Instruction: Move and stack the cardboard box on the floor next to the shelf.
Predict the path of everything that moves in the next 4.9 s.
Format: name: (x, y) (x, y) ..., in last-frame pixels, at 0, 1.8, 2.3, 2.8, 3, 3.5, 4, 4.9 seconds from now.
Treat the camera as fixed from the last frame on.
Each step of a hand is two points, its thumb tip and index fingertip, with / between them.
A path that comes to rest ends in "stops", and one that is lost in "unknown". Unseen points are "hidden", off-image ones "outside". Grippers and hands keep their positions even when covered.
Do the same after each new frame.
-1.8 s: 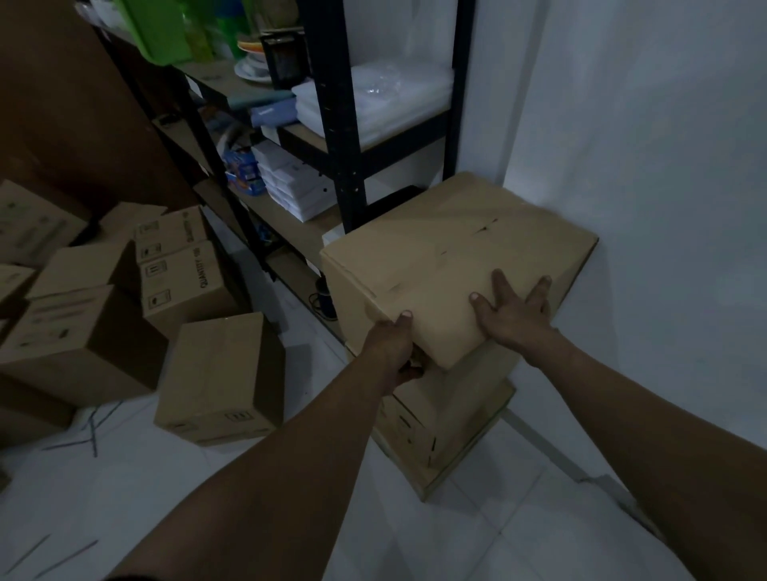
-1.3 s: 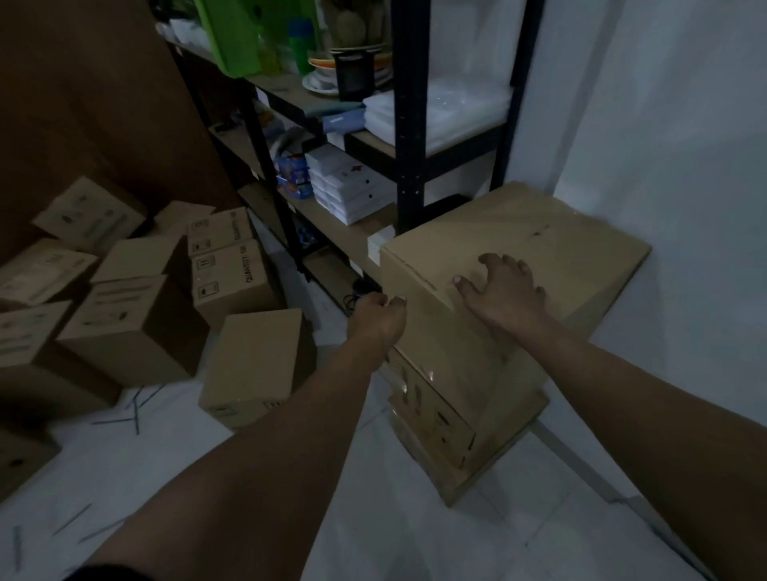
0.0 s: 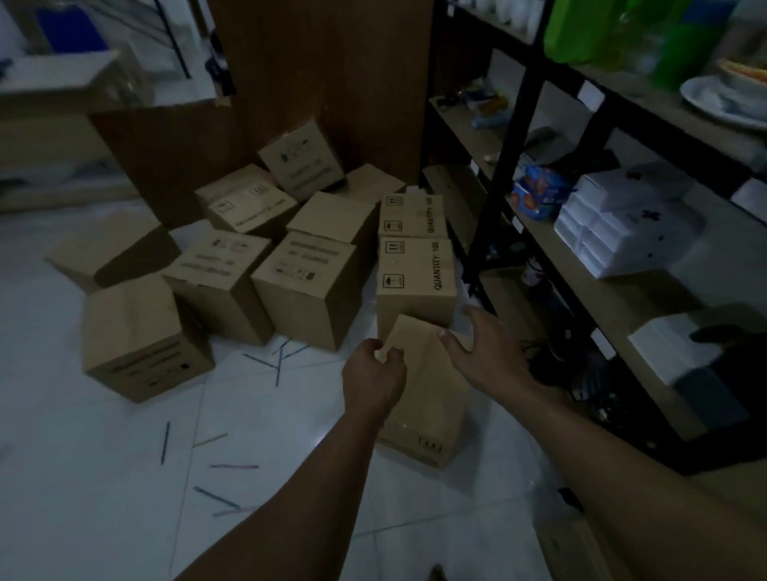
taped cardboard box printed QUANTITY: 100: (422, 389) (417, 394) (406, 391) (374, 351) (364, 328) (383, 307) (434, 369) hidden
right hand: (441, 329)/(461, 314) (437, 343)/(448, 330) (429, 343)/(442, 332) (417, 305)/(432, 311) (416, 285)/(430, 291) (475, 260)/(496, 261) (625, 308)/(640, 290) unknown

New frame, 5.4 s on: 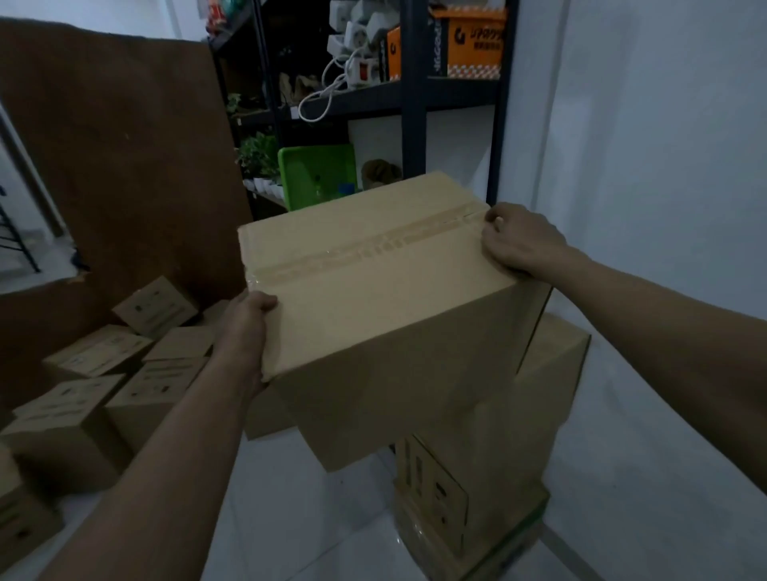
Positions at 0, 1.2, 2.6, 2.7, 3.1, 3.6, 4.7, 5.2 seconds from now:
taped cardboard box printed QUANTITY: 100: (389, 305) (460, 287) (425, 283) (425, 282) (436, 279) (446, 283) hidden hidden
left hand: (276, 298)/(278, 296) (425, 246)/(413, 250) (375, 292)/(375, 279) (388, 285)/(387, 269) (449, 268)/(448, 242) (411, 267)/(410, 252) (121, 329)/(125, 320) (78, 336)/(71, 331)
right hand: (486, 222)/(487, 214) (428, 296)/(465, 241) (469, 270)/(484, 238) (469, 270)/(478, 237) (470, 270)/(478, 238) (442, 262)/(468, 223) (179, 320)/(207, 304) (129, 326)/(152, 314)

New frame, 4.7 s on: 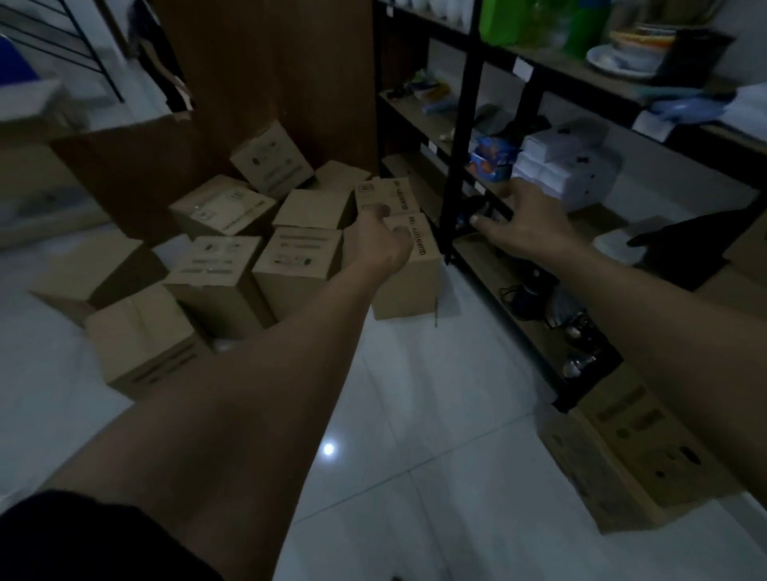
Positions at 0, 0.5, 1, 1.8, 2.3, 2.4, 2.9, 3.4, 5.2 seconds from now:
cardboard box printed JANGAN DIBANTING: (300, 270) (300, 270) (300, 270) (298, 256) (307, 271) (307, 275) (301, 295) (295, 285) (327, 217)
left hand: (402, 222)/(389, 204) (293, 213)/(277, 202) (274, 191)/(264, 188) (273, 238)/(267, 239) (274, 249)/(268, 245) (278, 245)/(265, 245) (279, 245)/(275, 265) (264, 240)/(259, 252) unknown
right hand: (472, 216)/(498, 192) (345, 205)/(363, 188) (305, 195)/(318, 183) (308, 238)/(321, 232) (314, 260)/(328, 252) (314, 262)/(333, 253) (312, 270)/(340, 266) (315, 251)/(336, 251) (360, 165)/(398, 209)

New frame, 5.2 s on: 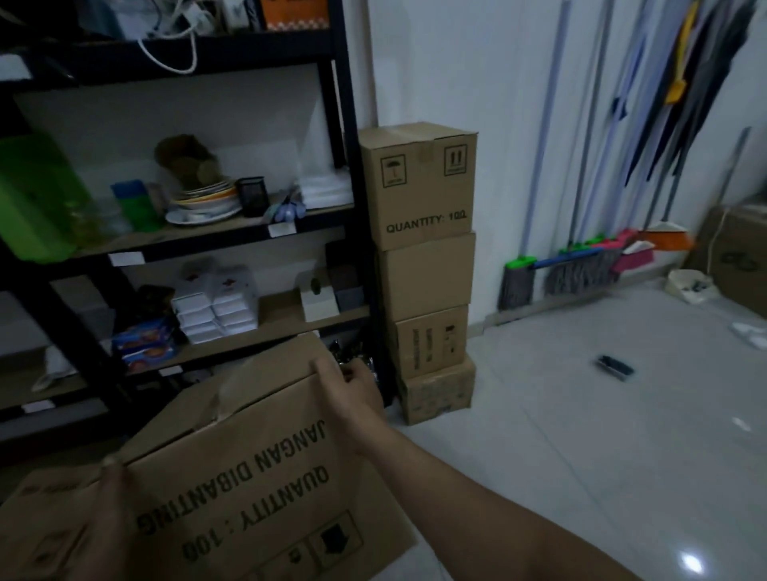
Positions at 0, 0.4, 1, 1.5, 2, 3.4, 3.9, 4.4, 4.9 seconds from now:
cardboard box printed JANGAN DIBANTING: (252, 479) (398, 455) (585, 363) (591, 291) (649, 221) (615, 27) (508, 70) (482, 67) (465, 66)
right hand: (312, 352)/(332, 362) (450, 336)/(448, 350) (642, 262)/(636, 273) (621, 251)/(662, 177) (693, 181)/(748, 106) outside (552, 31)/outside (515, 28)/outside (500, 34)/outside

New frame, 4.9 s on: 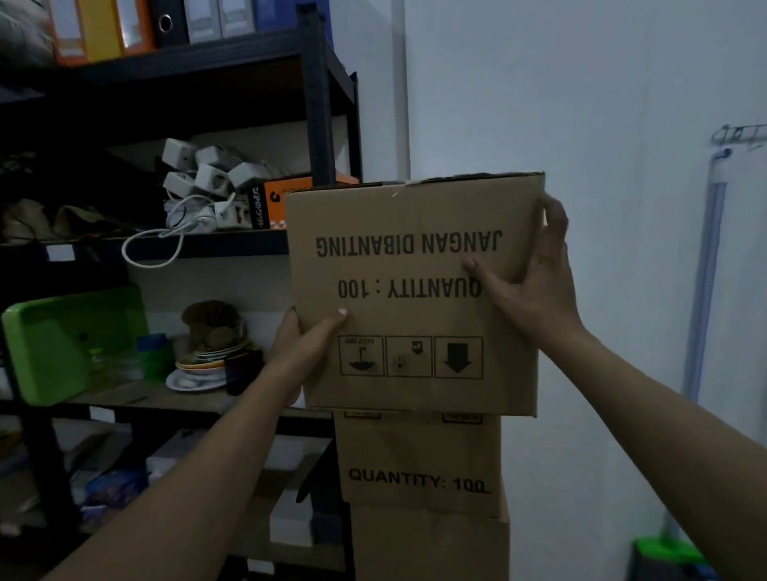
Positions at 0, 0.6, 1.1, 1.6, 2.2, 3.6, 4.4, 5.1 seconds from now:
cardboard box printed JANGAN DIBANTING: (417, 295) (398, 278) (399, 276) (401, 276) (408, 280) hidden hidden hidden
left hand: (341, 306)/(316, 301) (350, 334)/(332, 325) (356, 341)/(336, 327) (357, 348)/(340, 335) (350, 372)/(332, 364) outside outside outside
right hand: (468, 258)/(541, 191) (446, 354)/(479, 293) (435, 366)/(471, 310) (430, 384)/(469, 315) (425, 384)/(463, 323) outside outside outside

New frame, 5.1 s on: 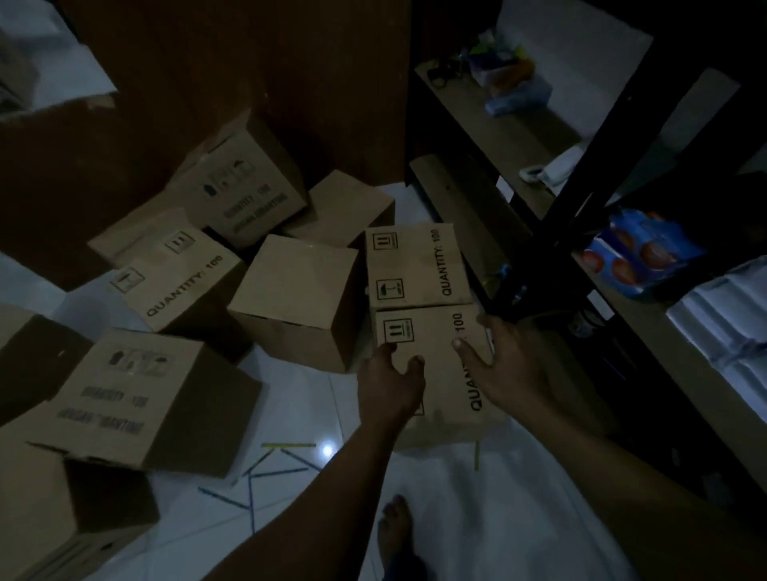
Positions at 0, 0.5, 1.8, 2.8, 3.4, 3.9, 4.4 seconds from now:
cardboard box printed QUANTITY: 100: (437, 371) (439, 381) (435, 400) (460, 396) outside outside outside
left hand: (419, 354)/(395, 341) (410, 350)/(388, 348) (384, 355)/(376, 365) (347, 411)/(357, 421) outside unknown
right hand: (457, 339)/(476, 319) (453, 345)/(468, 333) (464, 344)/(483, 340) (657, 365)/(657, 372) unknown

